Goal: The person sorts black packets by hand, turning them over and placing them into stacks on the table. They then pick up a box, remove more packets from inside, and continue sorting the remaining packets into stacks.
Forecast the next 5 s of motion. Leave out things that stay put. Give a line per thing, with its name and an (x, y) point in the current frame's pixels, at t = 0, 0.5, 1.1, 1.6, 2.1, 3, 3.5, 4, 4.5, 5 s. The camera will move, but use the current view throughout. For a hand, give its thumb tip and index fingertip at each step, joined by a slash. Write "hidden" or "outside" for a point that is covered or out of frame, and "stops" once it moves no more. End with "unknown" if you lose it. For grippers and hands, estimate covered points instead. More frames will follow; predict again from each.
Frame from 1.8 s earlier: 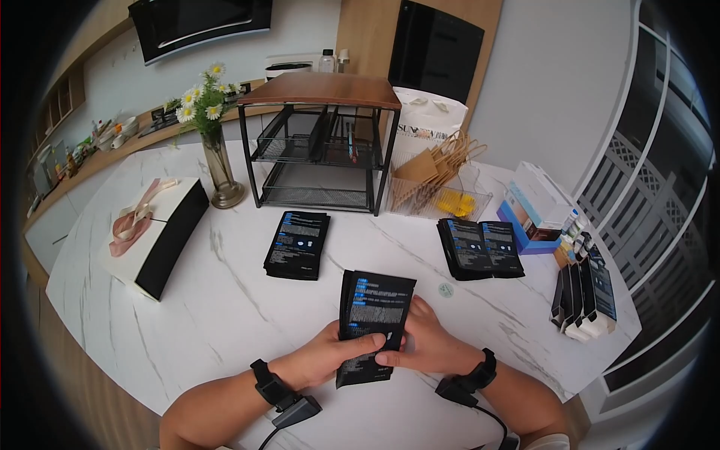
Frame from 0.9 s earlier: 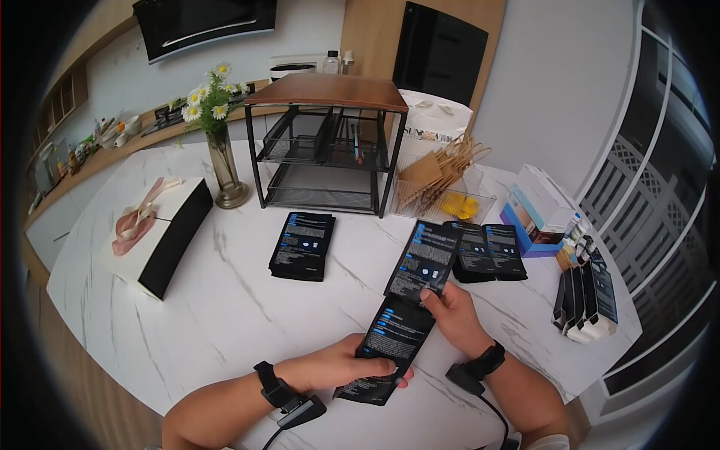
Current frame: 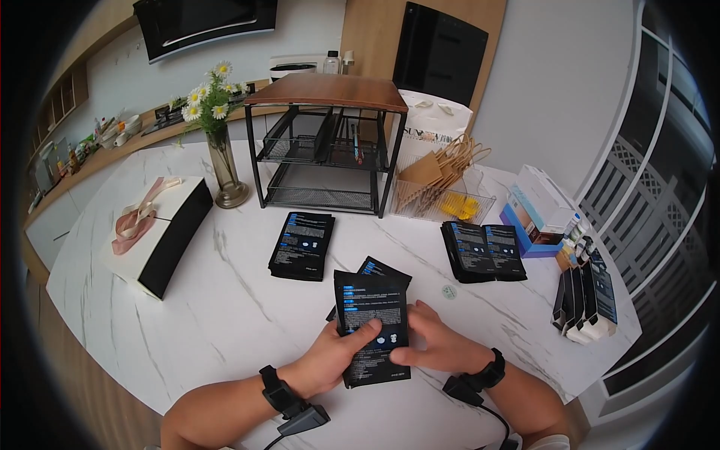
stack of black packets: (371, 331) (394, 364) (374, 336) (376, 359) (392, 364) (374, 339) (391, 366) (400, 384) (391, 354) (392, 353)
black packet: (375, 330) (404, 288) (361, 300) stops
black packet: hidden (392, 364) (374, 338) (395, 304) (406, 282) (370, 301) stops
black packet: hidden hidden hidden hidden (390, 365) (390, 334) (425, 296) (397, 306) (398, 286) (398, 286)
black packet: hidden hidden hidden hidden hidden hidden (390, 366) (400, 384) (395, 354) (398, 354)
left hand: (378, 323)/(386, 321) (404, 376)/(412, 370) (390, 343)/(394, 331) (392, 346)/(398, 339) (397, 375)/(404, 363) (384, 327)/(391, 323) (400, 372)/(408, 361) (401, 396)/(405, 394) (400, 360)/(407, 356) (401, 359)/(408, 354)
right hand: (391, 354)/(384, 324) (415, 301)/(427, 315) (426, 298)/(411, 322) (403, 321)/(399, 315) (417, 300)/(423, 315) (408, 326)/(419, 334) (414, 317)/(424, 311) (419, 309)/(436, 318) (414, 304)/(434, 318) (414, 306)/(436, 320)

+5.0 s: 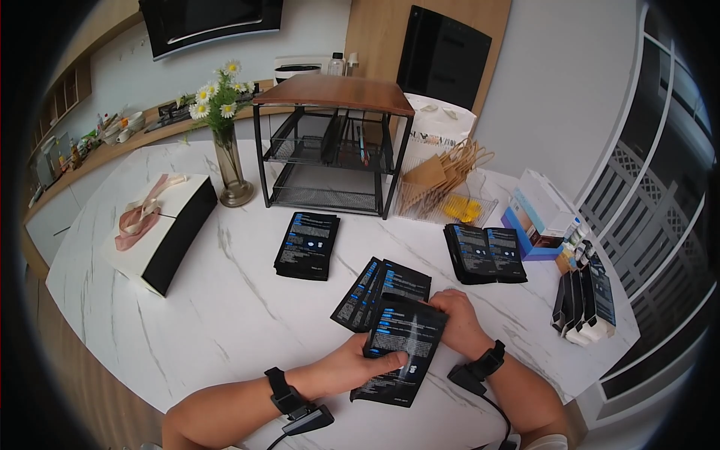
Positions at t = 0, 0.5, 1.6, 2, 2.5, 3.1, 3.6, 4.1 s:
stack of black packets: (397, 351) (394, 342) (339, 326) (351, 331) (344, 343) (348, 338) (344, 346) (349, 339)
black packet: (403, 352) (401, 342) (419, 311) (415, 309) (415, 309) hidden hidden hidden
black packet: hidden hidden (344, 326) (358, 330) (403, 315) (421, 311) (421, 311) hidden
black packet: hidden hidden hidden hidden (347, 341) (357, 337) (398, 329) (423, 313)
left hand: (406, 357)/(412, 352) (398, 348)/(406, 336) (345, 330)/(348, 313) (356, 332)/(356, 326) (351, 351)/(358, 336) (356, 340)/(360, 338) (362, 352)/(370, 345) (355, 340)/(363, 341)
right hand: (418, 306)/(438, 320) (437, 295)/(427, 334) (432, 325)/(440, 338) (414, 339)/(431, 356) (423, 340)/(434, 346) (421, 344)/(440, 357) (417, 346)/(429, 353) (436, 331)/(448, 341)

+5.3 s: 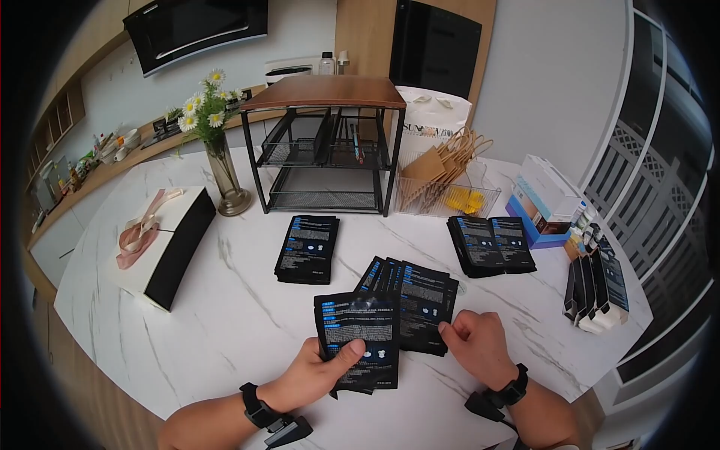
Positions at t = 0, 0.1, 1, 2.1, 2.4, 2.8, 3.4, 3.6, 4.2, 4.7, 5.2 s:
stack of black packets: (359, 342) (358, 340) (363, 349) (407, 308) (407, 308) (408, 310) (402, 315) (401, 314) (392, 314) (387, 321) (404, 316)
black packet: (362, 341) (362, 339) (430, 302) (426, 310) (426, 310) hidden hidden hidden hidden hidden hidden
black packet: hidden hidden (363, 349) (508, 314) (479, 313) hidden hidden hidden hidden hidden hidden
left hand: (359, 342)/(373, 344) (357, 340)/(373, 344) (363, 353)/(372, 349) (346, 334)/(351, 342) (345, 345)/(332, 312) (355, 352)/(348, 317) (363, 365)/(378, 342) (367, 372)/(379, 346) (368, 376)/(378, 342) (368, 363)/(362, 322) (396, 338)/(403, 328)
right hand: (444, 330)/(458, 340) (433, 338)/(450, 346) (443, 327)/(456, 338) (526, 318)/(532, 322) (496, 320)/(503, 323) (440, 326)/(458, 337) (424, 342)/(426, 328) (423, 344)/(421, 323) (431, 306)/(422, 297) (404, 346)/(408, 324) (417, 345)/(418, 303)

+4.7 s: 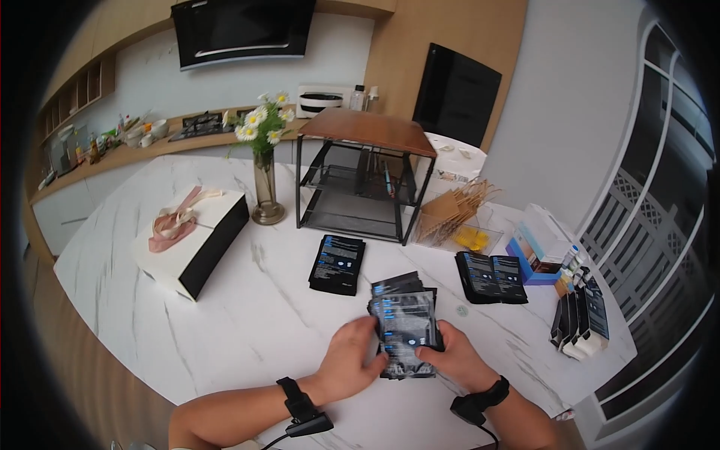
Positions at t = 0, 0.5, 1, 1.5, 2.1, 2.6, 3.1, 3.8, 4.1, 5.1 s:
stack of black packets: (405, 328) (424, 321) (421, 328) (430, 317) (417, 325) (420, 327) (427, 328) (424, 331) (430, 329) (416, 326)
left hand: (384, 363)/(383, 328) (415, 340)/(420, 333) (412, 347)/(409, 323) (413, 344)/(409, 327) (395, 336)/(390, 308) (405, 340)/(399, 322) (402, 360)/(409, 335) (405, 352)/(406, 325) (418, 346)/(414, 327) (397, 341)/(392, 316)
right hand: (416, 351)/(420, 334) (431, 347)/(433, 314) (426, 340)/(430, 315) (433, 336)/(441, 310) (434, 337)/(446, 302) (434, 333)/(441, 313) (440, 327)/(422, 336) (432, 347)/(427, 325) (425, 351)/(422, 331) (436, 339)/(442, 309)

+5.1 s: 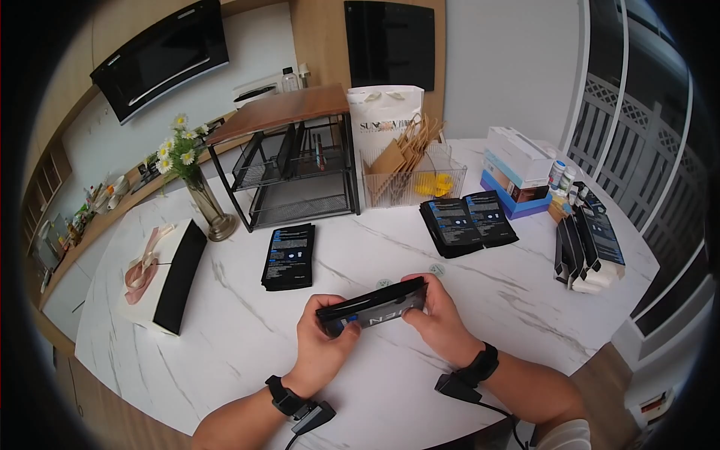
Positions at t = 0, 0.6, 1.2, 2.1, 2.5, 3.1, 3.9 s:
stack of black packets: (372, 307) (379, 311) (377, 315) (382, 326) (378, 324) (375, 322) (369, 319)
left hand: (357, 327)/(344, 302) (334, 300)/(342, 302) (331, 301)/(341, 309) (343, 313)/(353, 318) (336, 311)/(349, 318) (332, 305)/(346, 318) (338, 305)/(332, 299)
right hand: (405, 315)/(404, 278) (400, 316)/(405, 273) (394, 311)/(393, 292) (409, 296)/(403, 298) (401, 303)/(400, 296) (393, 326)/(393, 304) (395, 322)/(396, 295)

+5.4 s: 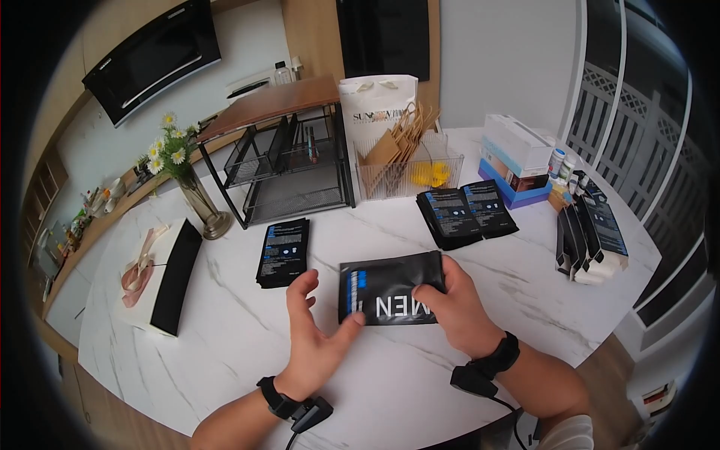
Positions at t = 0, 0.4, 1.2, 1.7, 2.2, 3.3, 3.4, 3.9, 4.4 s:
stack of black packets: (390, 290) (393, 314) (371, 300) (384, 293) (388, 306) (381, 299) (381, 299) (380, 298) (373, 298)
left hand: (357, 317)/(316, 274) (366, 340)/(367, 306) (367, 327)/(363, 302) (382, 344)/(363, 311) (371, 335)/(362, 302) (365, 334)/(353, 312) (366, 335)/(354, 312) (366, 335)/(354, 311) (366, 335)/(354, 305)
right hand: (417, 292)/(412, 270) (403, 304)/(398, 292) (380, 325)/(383, 297) (361, 350)/(371, 309) (394, 327)/(389, 301) (388, 329)/(388, 293) (386, 331)/(388, 295) stops

